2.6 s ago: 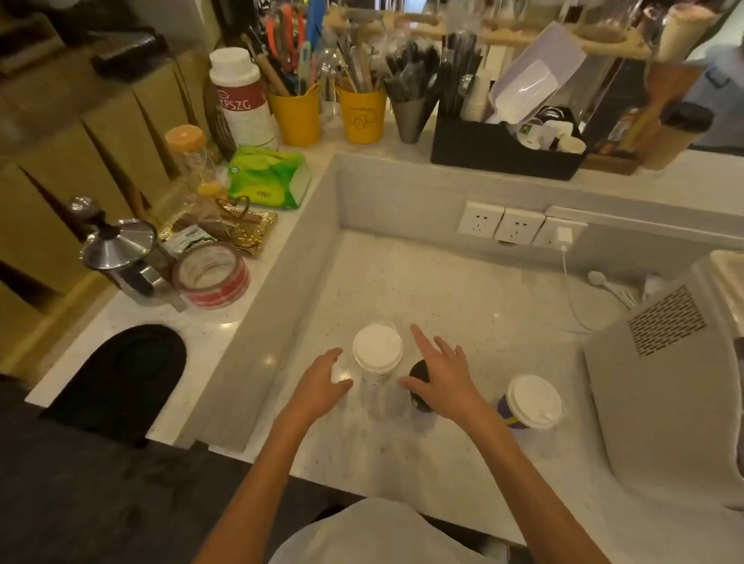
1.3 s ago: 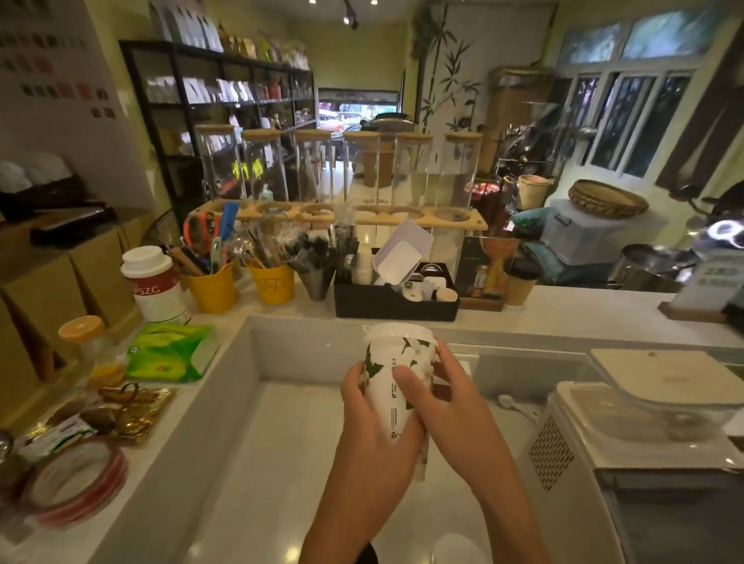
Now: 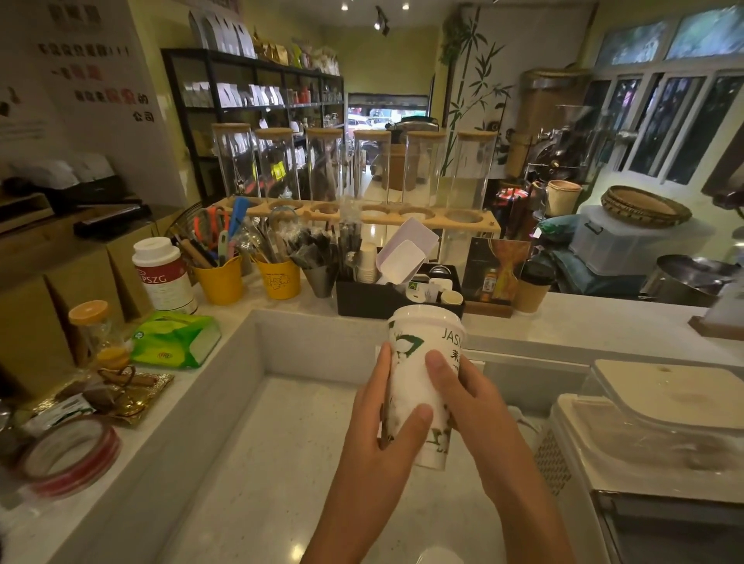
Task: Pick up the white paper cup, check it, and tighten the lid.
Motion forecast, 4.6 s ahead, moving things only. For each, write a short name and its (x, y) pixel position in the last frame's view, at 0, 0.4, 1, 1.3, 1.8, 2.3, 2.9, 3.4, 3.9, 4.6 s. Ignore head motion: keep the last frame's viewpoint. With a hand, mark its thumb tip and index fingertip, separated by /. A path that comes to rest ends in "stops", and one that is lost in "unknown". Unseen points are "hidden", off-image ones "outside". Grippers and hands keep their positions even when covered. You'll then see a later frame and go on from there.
white jasmine-print paper cup with white lid: (422, 384) (411, 372) (404, 377) (387, 382) (358, 384) (378, 387) (381, 376) (356, 372) (359, 382) (367, 357)
left hand: (431, 398)/(392, 337) (430, 395)/(380, 335) (416, 396)/(372, 339) (428, 420)/(373, 351) (373, 384)/(325, 354) (401, 396)/(366, 354) (398, 415)/(347, 354) unknown
right hand: (438, 360)/(422, 346) (414, 355)/(424, 334) (427, 354)/(402, 350) (399, 390)/(404, 326) (399, 390)/(391, 335) (459, 339)/(413, 358) (452, 346)/(431, 350) (466, 342)/(432, 340) (467, 347)/(431, 352) (474, 339)/(441, 336)

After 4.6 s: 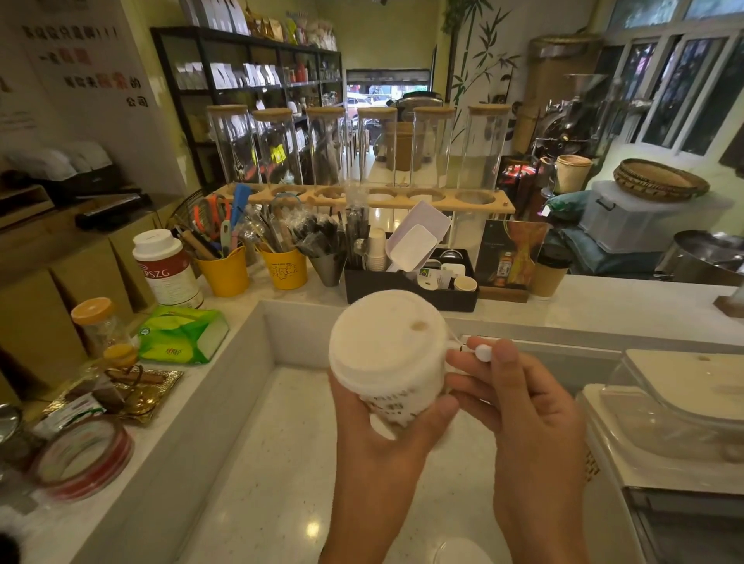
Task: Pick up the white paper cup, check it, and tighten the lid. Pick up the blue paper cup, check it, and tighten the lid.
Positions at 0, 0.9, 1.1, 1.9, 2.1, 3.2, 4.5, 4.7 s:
white jasmine-print paper cup with white lid: (391, 361) (429, 389) (455, 429) (399, 432) (344, 430) (245, 502) (255, 503) (255, 503)
blue paper cup with black lid: (338, 556) (338, 556) (338, 556) (338, 556) (338, 556) (338, 556) (315, 465) hidden
left hand: (467, 413)/(385, 327) (480, 440)/(400, 339) (483, 439)/(427, 364) (463, 457)/(380, 381) (385, 462)/(306, 395) (253, 528)/(253, 493) (381, 436)/(356, 387) (385, 326)/(380, 286)
right hand: (512, 340)/(473, 336) (492, 351)/(477, 345) (536, 340)/(490, 334) (448, 353)/(428, 365) (395, 360)/(374, 375) (243, 493)/(288, 467) (366, 392)/(369, 374) (418, 270)/(406, 269)

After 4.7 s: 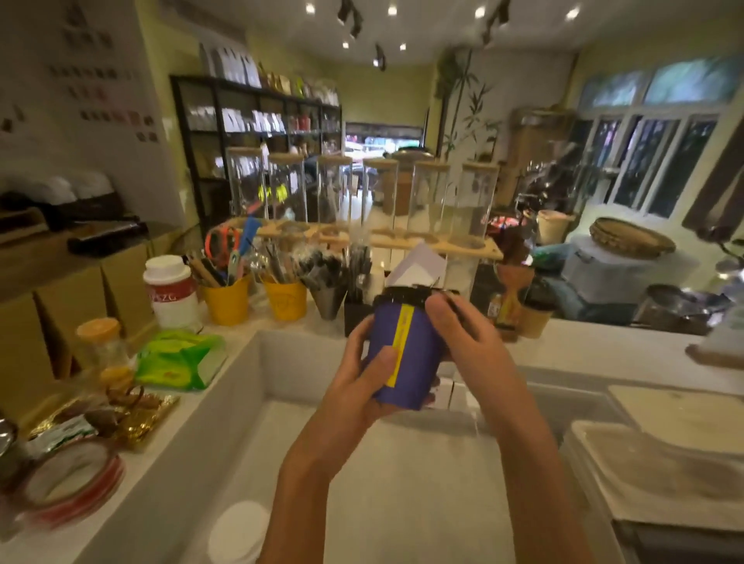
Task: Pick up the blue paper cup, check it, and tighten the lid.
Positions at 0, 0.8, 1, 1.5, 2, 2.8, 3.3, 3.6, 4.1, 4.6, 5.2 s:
blue paper cup with black lid: (406, 348) (528, 321) (526, 336) (525, 326) (537, 336) (561, 367) (544, 359) (559, 360) (592, 372) (595, 388) (570, 415)
left hand: (397, 347)/(389, 314) (483, 336)/(439, 278) (479, 349)/(436, 291) (474, 346)/(437, 302) (467, 354)/(424, 306) (486, 390)/(444, 320) (467, 377)/(426, 318) (514, 388)/(437, 319) (517, 413)/(461, 318) (532, 429)/(472, 324) (529, 409)/(484, 351)
right hand: (427, 299)/(415, 298) (489, 306)/(464, 296) (484, 316)/(462, 308) (493, 319)/(490, 286) (497, 330)/(505, 291) (465, 385)/(497, 312) (528, 344)/(495, 314) (548, 329)/(506, 309) (519, 355)/(516, 318) (584, 334)/(569, 317) (573, 346)/(530, 342)

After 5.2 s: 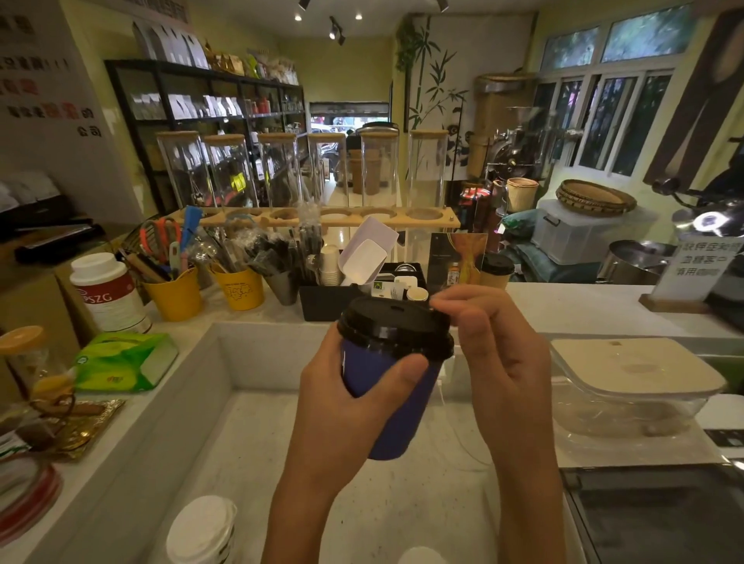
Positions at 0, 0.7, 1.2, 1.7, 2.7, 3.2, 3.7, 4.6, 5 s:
blue paper cup with black lid: (393, 374) (406, 420) outside outside (318, 530) stops
blue paper cup with white lid: (422, 556) (422, 556) (422, 556) (422, 556) (425, 535) (437, 349) (405, 346) (406, 366) (426, 358)
left hand: (428, 373)/(396, 317) (420, 382)/(408, 335) outside/(304, 532) outside (440, 548)/(425, 520) (418, 340)/(428, 339) (445, 384)/(380, 314) (457, 378)/(375, 323) (486, 368)/(394, 302)
right hand: (472, 301)/(439, 303) (509, 265)/(468, 311) (329, 551)/(324, 509) outside/(338, 546) (431, 543)/(436, 500) (479, 302)/(454, 305) (454, 339)/(445, 328) (490, 310)/(451, 309) (527, 309)/(474, 305)

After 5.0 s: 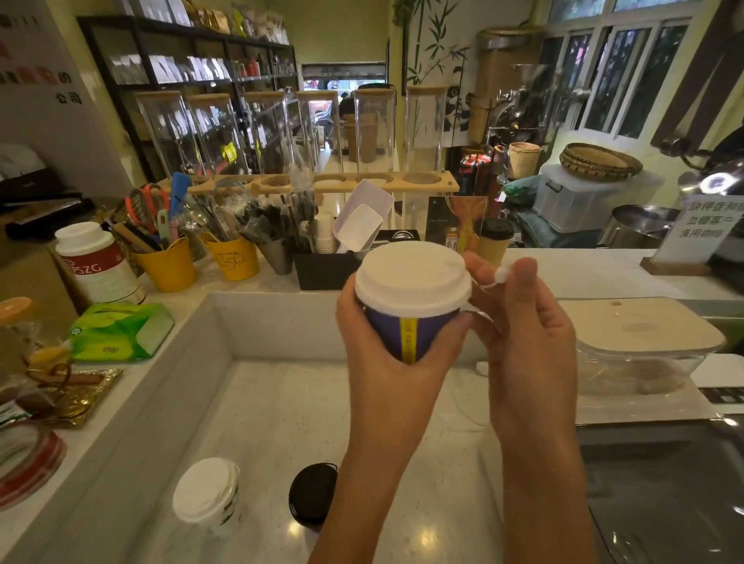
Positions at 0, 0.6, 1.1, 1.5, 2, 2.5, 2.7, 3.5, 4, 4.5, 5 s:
blue paper cup with white lid: (412, 302) (393, 302) (411, 300) (425, 286) (403, 287) (404, 292) (397, 300) (363, 303) (368, 319) (388, 327) (427, 383)
left hand: (481, 325)/(386, 259) (447, 330)/(378, 274) (436, 324)/(379, 264) (457, 331)/(391, 246) (432, 325)/(379, 253) (434, 333)/(379, 258) (432, 329)/(369, 268) (396, 351)/(340, 260) (418, 358)/(356, 282) (451, 363)/(377, 285) (461, 339)/(422, 336)
right hand: (525, 261)/(470, 260) (493, 267)/(445, 267) (459, 278)/(465, 269) (433, 281)/(459, 233) (445, 273)/(428, 262) (413, 295)/(433, 253) (414, 284)/(429, 257) (385, 332)/(381, 308) (449, 266)/(441, 236) (426, 305)/(417, 288) (470, 252)/(429, 283)

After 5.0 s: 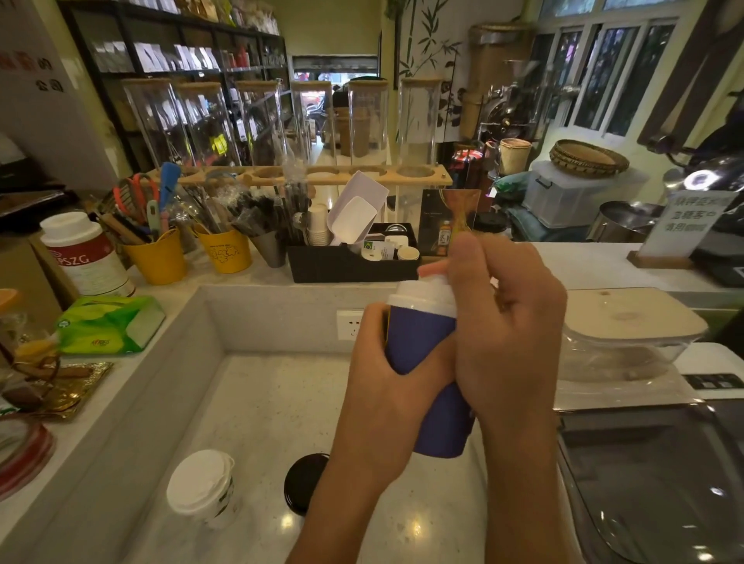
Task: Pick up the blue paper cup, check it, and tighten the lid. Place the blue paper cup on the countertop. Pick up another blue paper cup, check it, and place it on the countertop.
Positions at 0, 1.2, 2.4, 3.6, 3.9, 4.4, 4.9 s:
blue paper cup with white lid: (428, 364) (209, 305) (615, 118) (525, 244) stops
left hand: (458, 325)/(421, 322) (268, 324)/(187, 277) (626, 143)/(575, 88) (507, 272)/(505, 259) (496, 218)/(512, 214) (287, 419)/(301, 397) outside/(261, 547)
right hand: (470, 237)/(428, 269) (200, 296)/(229, 246) (635, 124)/(603, 118) (554, 261)/(555, 253) (561, 183)/(552, 195) (352, 361)/(343, 362) outside/(372, 563)

